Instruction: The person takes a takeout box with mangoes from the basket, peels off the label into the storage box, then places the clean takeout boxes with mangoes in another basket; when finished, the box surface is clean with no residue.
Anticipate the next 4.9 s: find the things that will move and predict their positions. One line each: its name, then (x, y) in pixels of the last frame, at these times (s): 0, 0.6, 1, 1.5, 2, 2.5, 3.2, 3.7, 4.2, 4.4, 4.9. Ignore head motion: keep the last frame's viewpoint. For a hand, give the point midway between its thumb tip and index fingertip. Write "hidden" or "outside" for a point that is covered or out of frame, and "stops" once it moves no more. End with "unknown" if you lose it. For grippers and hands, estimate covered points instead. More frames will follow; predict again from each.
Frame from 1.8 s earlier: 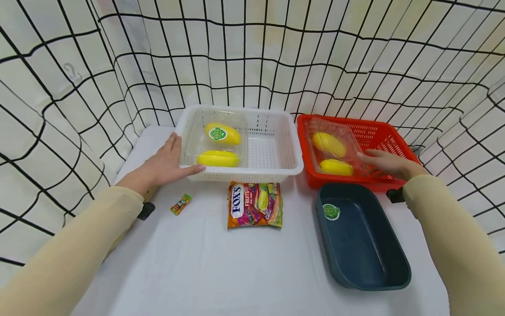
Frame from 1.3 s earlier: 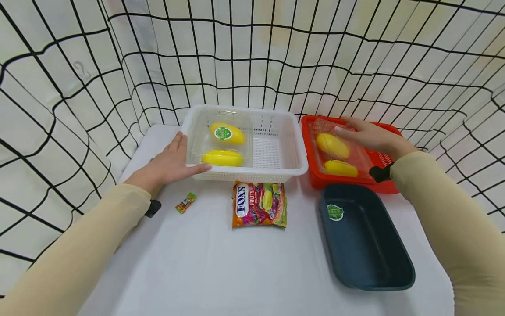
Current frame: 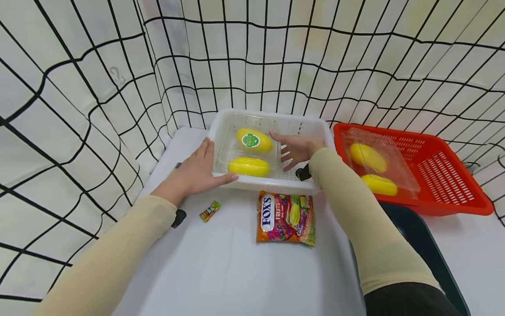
clear takeout box with two mangoes: (250, 150) (250, 145) (248, 142) (248, 141) (250, 139) (258, 134) (288, 140) (293, 200) (289, 260) (289, 272) (291, 284)
round green label sticker: (250, 140) (248, 134) (245, 130) (245, 130) (246, 130) (255, 124) (286, 130) (293, 189) (289, 249) (290, 261) (290, 277)
right hand: (263, 139) (257, 132) (260, 121) (256, 124) (257, 126) (268, 121) (308, 128) (317, 190) (314, 245) (315, 256) (312, 266)

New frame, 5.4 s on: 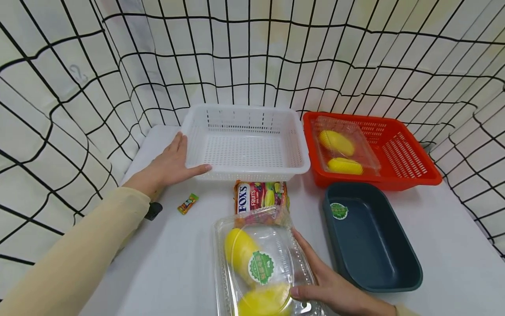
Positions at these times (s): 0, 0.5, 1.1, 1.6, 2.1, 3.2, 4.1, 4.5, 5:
round green label sticker: (261, 267) (264, 269) (264, 269) (266, 270) (265, 271) (271, 270) (273, 267) (273, 265) (275, 263)
right hand: (279, 250) (280, 251) (280, 251) (281, 252) (282, 252) (282, 247) (277, 268) stops

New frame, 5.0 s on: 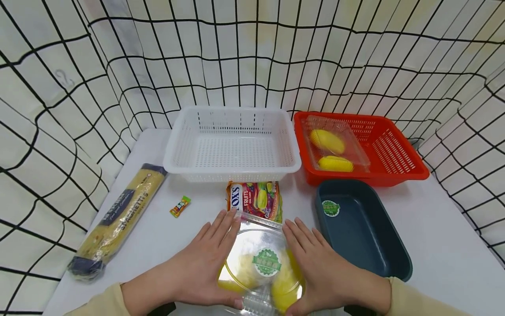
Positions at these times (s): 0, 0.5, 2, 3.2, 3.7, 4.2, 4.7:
round green label sticker: (267, 262) (266, 257) (264, 251) (260, 255) (259, 255) (258, 253) (262, 257)
right hand: (270, 263) (269, 254) (277, 239) (247, 258) stops

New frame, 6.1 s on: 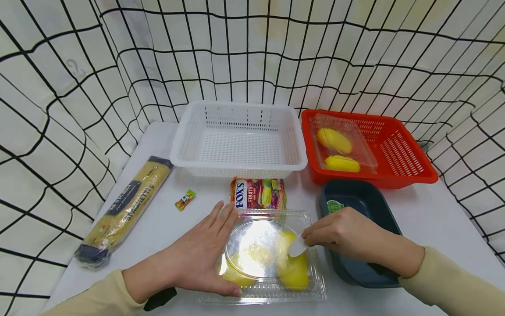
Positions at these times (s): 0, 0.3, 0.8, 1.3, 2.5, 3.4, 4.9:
round green label sticker: (297, 247) (312, 237) (331, 213) (348, 208) (340, 229) stops
right hand: (297, 244) (311, 231) (331, 209) (345, 208) (336, 230) (338, 228) (273, 245)

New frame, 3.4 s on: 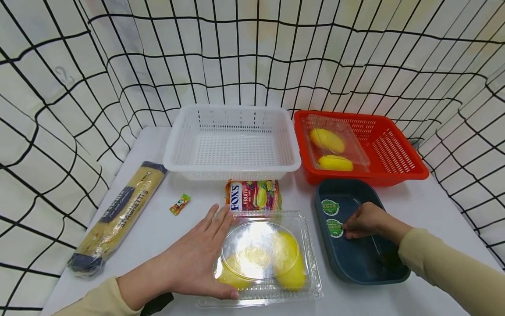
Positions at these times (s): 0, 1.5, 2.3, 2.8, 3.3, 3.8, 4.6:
clear takeout box with two mangoes: (259, 256) (258, 256) (256, 261) (259, 262) (261, 264) (263, 266) (264, 267)
right hand: (333, 226) (268, 246) (268, 256) (271, 257) (276, 256) (277, 266) (277, 261)

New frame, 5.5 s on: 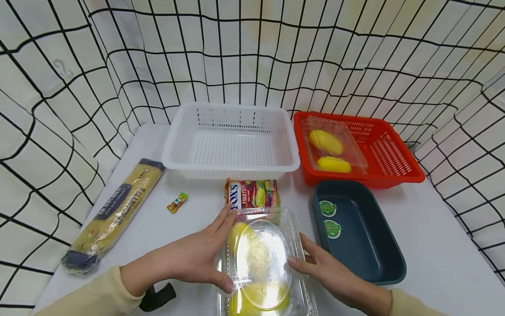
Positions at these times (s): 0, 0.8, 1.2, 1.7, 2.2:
clear takeout box with two mangoes: (261, 267) (263, 264) (263, 263) (272, 262) (275, 261)
left hand: (228, 244) (223, 242) (223, 242) (206, 183) (193, 161)
right hand: (281, 242) (280, 231) (281, 229) (290, 227) (292, 227)

